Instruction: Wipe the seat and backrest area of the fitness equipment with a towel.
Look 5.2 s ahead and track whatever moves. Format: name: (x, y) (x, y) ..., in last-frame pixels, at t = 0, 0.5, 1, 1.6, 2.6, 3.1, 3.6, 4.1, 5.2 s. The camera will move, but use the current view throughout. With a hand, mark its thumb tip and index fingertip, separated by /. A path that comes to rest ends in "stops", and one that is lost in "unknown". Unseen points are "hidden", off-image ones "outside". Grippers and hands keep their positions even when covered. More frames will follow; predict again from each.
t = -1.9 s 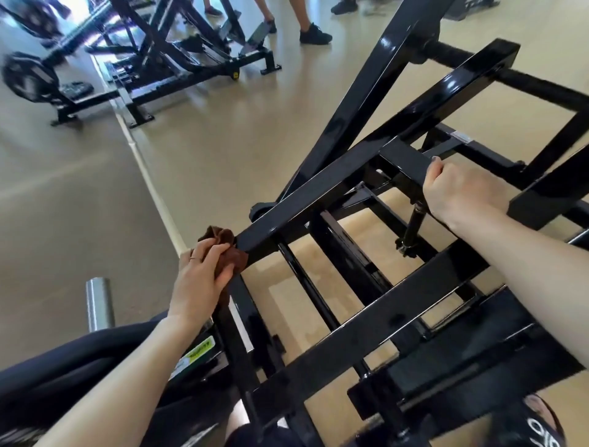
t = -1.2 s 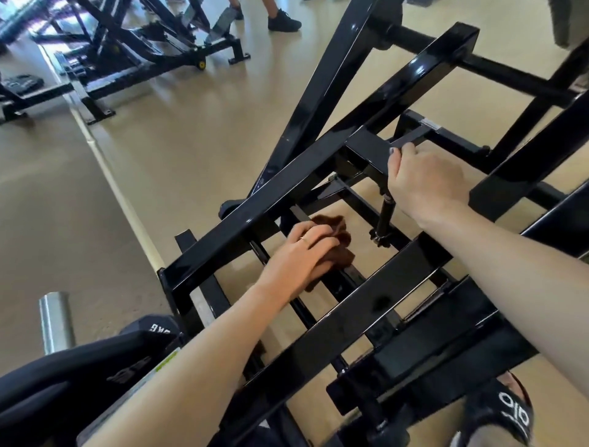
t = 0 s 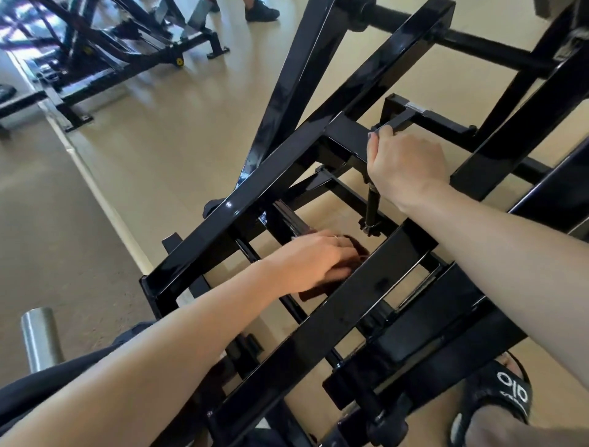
brown towel: (337, 265) (332, 264) (308, 251) (283, 260) (275, 282) (283, 317) hidden hidden hidden
left hand: (350, 267)/(357, 256) (326, 289)/(340, 270) (297, 279)/(309, 262) (283, 286)/(289, 267) (271, 274)/(272, 264) (283, 315)/(286, 305) unknown
right hand: (372, 132)/(389, 138) (373, 132)/(389, 140) (373, 133)/(390, 139) (337, 185)/(343, 165) (293, 236)/(309, 253) (308, 279)/(313, 280) unknown

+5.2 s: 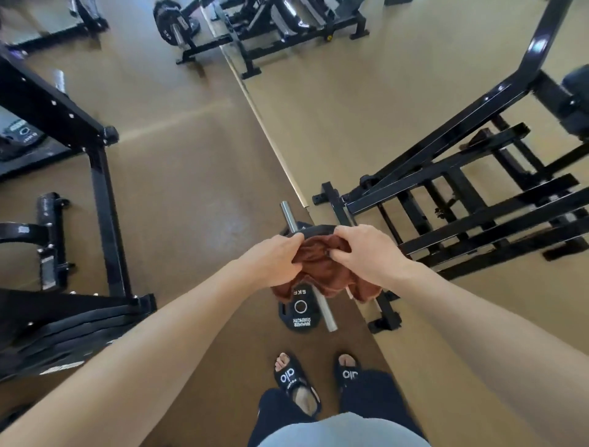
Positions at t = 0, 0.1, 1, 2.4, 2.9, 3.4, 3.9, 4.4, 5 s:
brown towel: (321, 268) (313, 259) (250, 145) (295, 36) (329, 61) (339, 134) (350, 207) (347, 213) (351, 230)
left hand: (303, 259)/(297, 255) (298, 255)/(294, 253) (258, 144)/(253, 145) (298, 38)/(302, 31) (331, 61)/(340, 61) (344, 132)/(346, 134) (353, 201)/(358, 208) (350, 206)/(355, 209) (337, 205)/(348, 212)
right hand: (329, 246)/(336, 247) (327, 248)/(337, 249) (256, 125)/(254, 134) (299, 34)/(305, 28) (328, 64)/(335, 60) (336, 137)/(343, 141) (345, 205)/(351, 212) (345, 202)/(348, 214) (354, 223)/(358, 233)

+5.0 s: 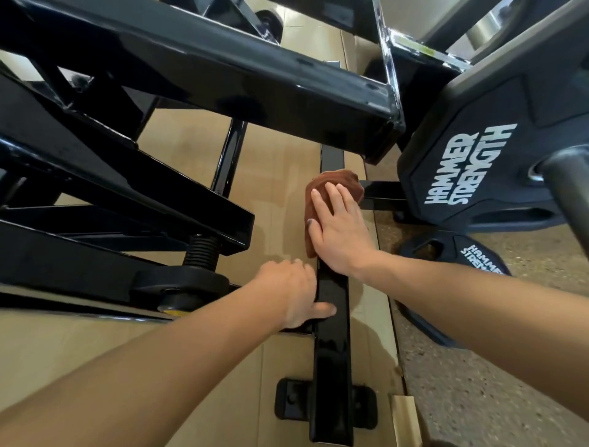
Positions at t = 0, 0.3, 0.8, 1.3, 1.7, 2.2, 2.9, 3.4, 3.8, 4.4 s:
brown towel: (331, 201) (331, 188) (329, 243) (333, 175) (332, 191) (328, 261) (331, 292) (329, 360) (327, 278) (328, 327)
left hand: (330, 302)/(301, 275) (303, 307)/(323, 293) (317, 298)/(303, 296) (322, 288)/(308, 303) (320, 295)/(302, 302) (258, 343)/(271, 292) (263, 345)/(269, 295) (262, 347)/(271, 293) (260, 343)/(270, 292) (256, 360)/(274, 302)
right hand: (311, 215)/(316, 189) (312, 202)/(317, 176) (323, 263)/(325, 230) (307, 191)/(309, 171) (310, 211)/(307, 200) (317, 283)/(308, 265) (325, 311)/(329, 276) (309, 397)/(310, 341) (317, 297)/(322, 263) (317, 353)/(319, 306)

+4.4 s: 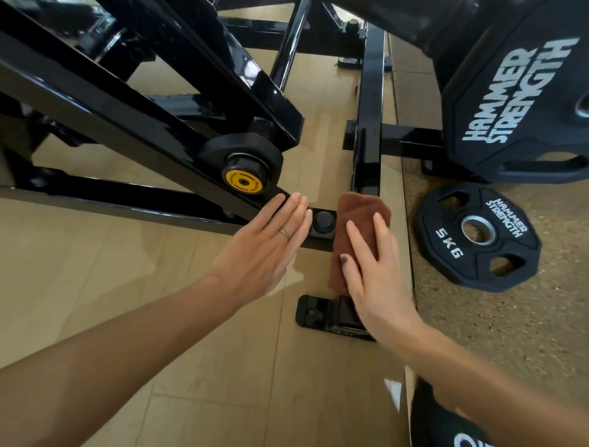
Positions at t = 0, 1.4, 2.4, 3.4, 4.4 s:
brown towel: (359, 236) (344, 212) (302, 210) (277, 96) outside
left hand: (292, 253)/(312, 204) (259, 239)/(281, 201) (256, 198)/(234, 138) (269, 181)/(236, 134) (154, 183)/(150, 115)
right hand: (348, 255)/(350, 221) (312, 212)/(313, 198) (303, 191)/(295, 181) (275, 100)/(275, 68) (194, 78)/outside

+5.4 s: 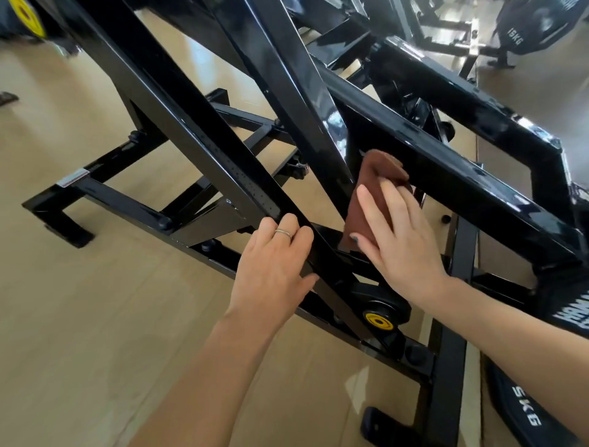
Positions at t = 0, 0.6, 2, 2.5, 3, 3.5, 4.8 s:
brown towel: (374, 195) (357, 161) (297, 227) (215, 132) (257, 185) (195, 111) (174, 82)
left hand: (318, 273)/(302, 244) (316, 273)/(298, 253) (216, 191)/(217, 181) (194, 188)/(224, 189) (194, 192)/(229, 191) (194, 189)/(222, 191) outside/(110, 39)
right hand: (357, 228)/(366, 183) (337, 198)/(355, 144) (289, 257)/(297, 210) (203, 156)/(210, 108) (244, 205)/(252, 156) (185, 141)/(192, 90) (160, 106)/(179, 60)

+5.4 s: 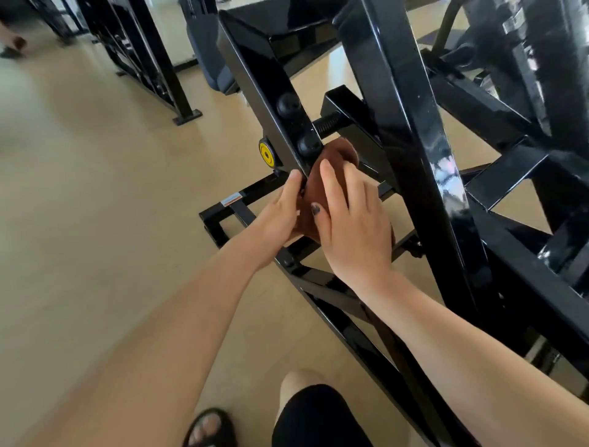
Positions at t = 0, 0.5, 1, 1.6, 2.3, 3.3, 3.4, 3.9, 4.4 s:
brown towel: (329, 186) (327, 186) (310, 140) (301, 144) (269, 53) (251, 22) (247, 19) (269, 53) (314, 127)
left hand: (301, 171)/(320, 193) (309, 162)/(272, 94) (278, 172)/(271, 100) (258, 163)/(264, 105) (256, 176)/(262, 113) (255, 174)/(257, 103) (256, 175)/(260, 106) (243, 203)/(243, 161) (266, 197)/(261, 131)
right hand: (319, 197)/(333, 160) (319, 194)/(334, 160) (297, 147)/(308, 117) (298, 129)/(316, 114) (257, 66)/(259, 37) outside (222, 6)/outside (256, 92)/(232, 64) (299, 160)/(290, 133)

